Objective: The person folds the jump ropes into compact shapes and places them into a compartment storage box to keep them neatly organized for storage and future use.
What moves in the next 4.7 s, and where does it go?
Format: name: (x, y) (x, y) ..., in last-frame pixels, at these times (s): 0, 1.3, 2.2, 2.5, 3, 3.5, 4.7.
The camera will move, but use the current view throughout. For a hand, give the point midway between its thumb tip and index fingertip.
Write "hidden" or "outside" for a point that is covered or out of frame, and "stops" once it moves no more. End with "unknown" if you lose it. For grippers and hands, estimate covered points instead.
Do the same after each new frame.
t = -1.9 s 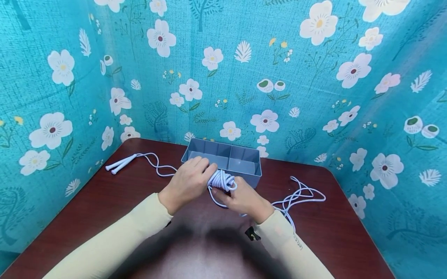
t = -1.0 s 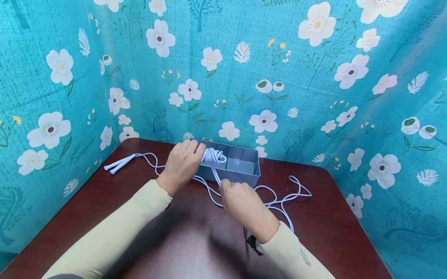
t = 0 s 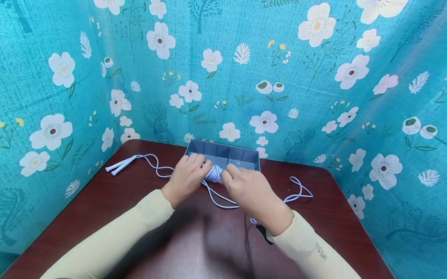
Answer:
lavender jump rope: (214, 174) (223, 196) (220, 182) (217, 176) (212, 160) (210, 158) (216, 181)
left hand: (209, 167) (221, 180) (215, 169) (211, 165) (204, 153) (203, 152) (213, 172)
right hand: (232, 180) (231, 177) (223, 175) (219, 185) (215, 191) (221, 188) (227, 186)

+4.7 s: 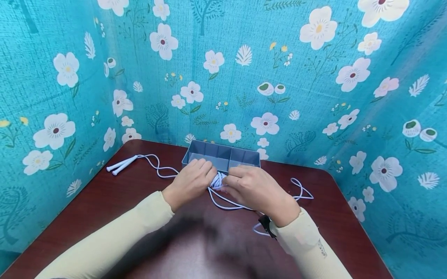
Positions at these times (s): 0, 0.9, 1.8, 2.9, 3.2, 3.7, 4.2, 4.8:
lavender jump rope: (217, 181) (224, 197) (221, 191) (208, 157) (214, 164) (214, 176) (218, 184) (220, 173)
left hand: (215, 173) (220, 179) (214, 174) (199, 147) (204, 156) (206, 167) (209, 176) (209, 167)
right hand: (229, 187) (228, 181) (223, 175) (201, 193) (211, 186) (222, 173) (226, 173) (226, 169)

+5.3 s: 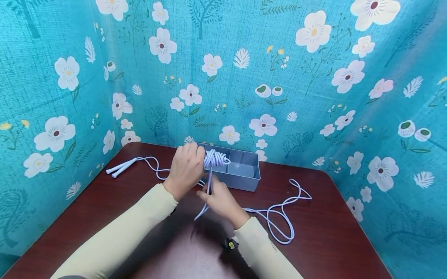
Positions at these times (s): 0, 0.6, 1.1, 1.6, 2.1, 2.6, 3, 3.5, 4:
lavender jump rope: (213, 160) (208, 159) (210, 166) (213, 183) (217, 188) (217, 189) (219, 186) (219, 174) (219, 166)
left hand: (206, 159) (198, 155) (200, 162) (206, 173) (209, 177) (211, 179) (212, 178) (211, 172) (210, 166)
right hand: (204, 187) (206, 191) (212, 184) (222, 180) (230, 177) (231, 176) (231, 171) (228, 164) (223, 170)

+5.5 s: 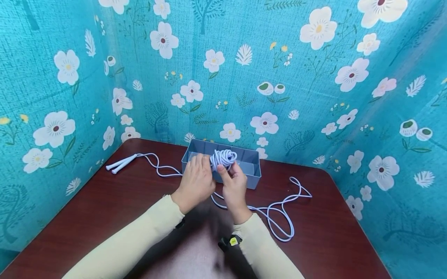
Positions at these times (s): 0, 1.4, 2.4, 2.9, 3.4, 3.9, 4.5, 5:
lavender jump rope: (222, 160) (234, 153) (241, 146) (240, 151) (239, 156) (236, 160) stops
left hand: (214, 166) (191, 157) (187, 160) stops
right hand: (224, 160) (243, 147) (250, 139) (249, 144) (246, 150) (242, 156) (241, 161) (242, 161)

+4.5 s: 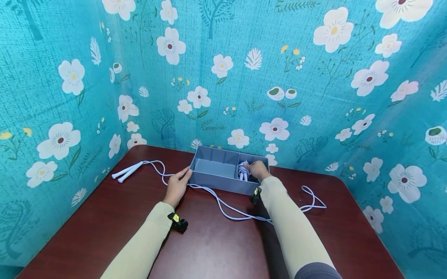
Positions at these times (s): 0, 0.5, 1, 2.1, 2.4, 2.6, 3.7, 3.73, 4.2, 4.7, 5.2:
right hand: (250, 168) (251, 168) (253, 163) (262, 157) (264, 159) (266, 163) (270, 200) (270, 201) (268, 205) (265, 205) (256, 193)

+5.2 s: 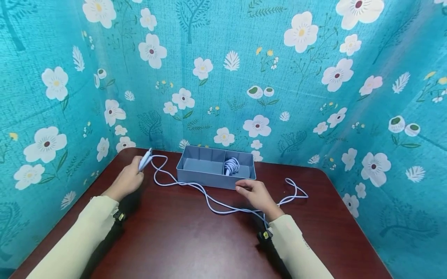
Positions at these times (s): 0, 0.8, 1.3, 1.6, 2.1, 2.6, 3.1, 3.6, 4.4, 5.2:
lavender jump rope: (217, 208) (213, 197) (216, 195) (216, 200) (214, 200) (220, 195) (224, 180) (220, 165) (209, 185) (209, 186)
left hand: (145, 166) (207, 198) (221, 202) (221, 202) (224, 205) (212, 209) (192, 202) (191, 178) (207, 181) (207, 187)
right hand: (239, 187) (213, 188) (226, 192) (227, 193) (222, 192) (229, 195) (247, 176) (242, 165) (221, 198) (209, 195)

